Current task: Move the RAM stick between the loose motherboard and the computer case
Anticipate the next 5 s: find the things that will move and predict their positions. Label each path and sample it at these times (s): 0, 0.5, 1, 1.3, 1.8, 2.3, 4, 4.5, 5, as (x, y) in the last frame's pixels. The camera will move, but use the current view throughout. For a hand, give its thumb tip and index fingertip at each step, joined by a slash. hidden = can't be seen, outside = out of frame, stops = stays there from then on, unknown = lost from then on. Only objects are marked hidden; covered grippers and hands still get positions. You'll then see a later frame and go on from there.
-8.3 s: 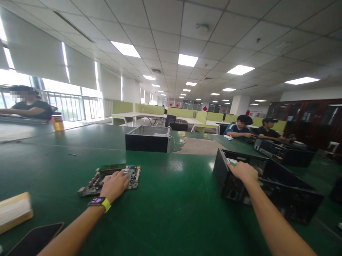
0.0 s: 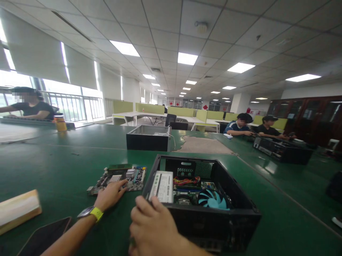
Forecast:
loose motherboard: (152, 207) (174, 224) (175, 229) (175, 229) (177, 224) (144, 192) (121, 176) stops
black computer case with blue fan: (198, 203) (228, 164) (229, 165) (229, 165) (229, 165) (228, 164) (198, 209) stops
right hand: (127, 247)/(131, 228) (203, 170)/(202, 170) (186, 196)/(185, 196) (185, 197)/(185, 199) (202, 165)/(203, 169) (207, 162)/(215, 162) (200, 188)/(200, 185) (203, 189)/(201, 186) (204, 190)/(201, 186)

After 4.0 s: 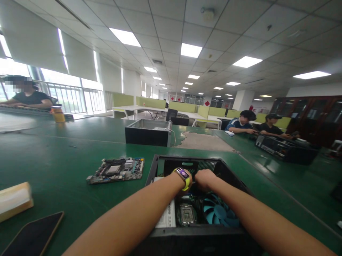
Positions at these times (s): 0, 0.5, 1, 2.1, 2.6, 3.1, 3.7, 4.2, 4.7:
loose motherboard: (117, 171) (117, 171) (117, 171) (117, 171) (121, 170) (137, 189) (166, 222) (161, 228) (161, 228)
black computer case with blue fan: (198, 208) (198, 208) (198, 208) (198, 208) (202, 205) (220, 176) (233, 166) stops
green RAM stick: hidden hidden hidden hidden hidden hidden hidden (163, 189) (159, 198)
right hand: (200, 187)/(200, 183) (203, 188)/(201, 184) (204, 188)/(201, 184) (192, 167)/(191, 170) outside (180, 191)/(180, 188) (176, 182)/(177, 186) (172, 195)/(175, 191) (171, 203)/(172, 200)

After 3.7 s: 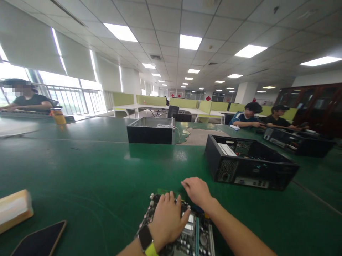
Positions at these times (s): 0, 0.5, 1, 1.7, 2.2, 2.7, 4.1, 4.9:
loose motherboard: (179, 228) (173, 235) (173, 235) (173, 235) (169, 226) (129, 175) (127, 177) (127, 177)
black computer case with blue fan: (248, 162) (248, 162) (248, 162) (248, 162) (251, 163) (241, 179) (220, 215) (220, 215)
green RAM stick: hidden (172, 190) (169, 201) hidden hidden hidden hidden hidden
left hand: (188, 209)/(180, 196) (162, 196)/(164, 188) (157, 201)/(159, 201) (170, 211)/(172, 190) outside/(205, 246) (149, 174)/(150, 168) (195, 201)/(193, 195) (150, 154)/(149, 152)
right hand: (186, 183)/(187, 186) (183, 196)/(185, 192) (183, 206)/(184, 203) (206, 160)/(209, 166) (218, 151)/(227, 151) (203, 173)/(212, 171) (216, 187)/(213, 183) (168, 254)/(145, 250)

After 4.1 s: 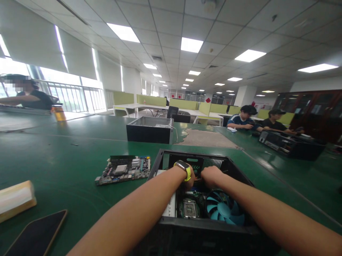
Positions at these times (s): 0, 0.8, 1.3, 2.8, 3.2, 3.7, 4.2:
loose motherboard: (126, 171) (126, 171) hidden (172, 217) stops
black computer case with blue fan: (202, 203) (202, 203) (219, 195) (249, 161) stops
left hand: (187, 196)/(186, 190) (148, 151)/(147, 149) unknown
right hand: (208, 183)/(206, 181) (157, 225)/(138, 225) (148, 215)/(154, 209) (184, 188)/(181, 188) (184, 189)/(181, 186) stops

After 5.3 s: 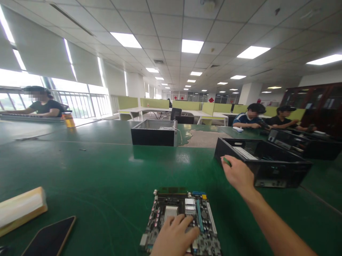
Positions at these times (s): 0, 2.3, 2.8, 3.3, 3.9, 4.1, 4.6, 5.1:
loose motherboard: (181, 222) (126, 177) (126, 177) (128, 177) (127, 178) (128, 177) (184, 204) (194, 216)
black computer case with blue fan: (262, 162) (262, 162) (262, 162) (215, 208) (248, 168) (258, 161) stops
green RAM stick: (226, 162) hidden (208, 160) (198, 241) hidden hidden hidden (190, 186)
left hand: (196, 255)/(201, 232) (198, 196)/(195, 192) (204, 167)/(206, 166) (139, 182)/(136, 177) (137, 183)/(134, 178) (137, 183)/(133, 178) (199, 228)/(194, 219) (182, 193)/(180, 187)

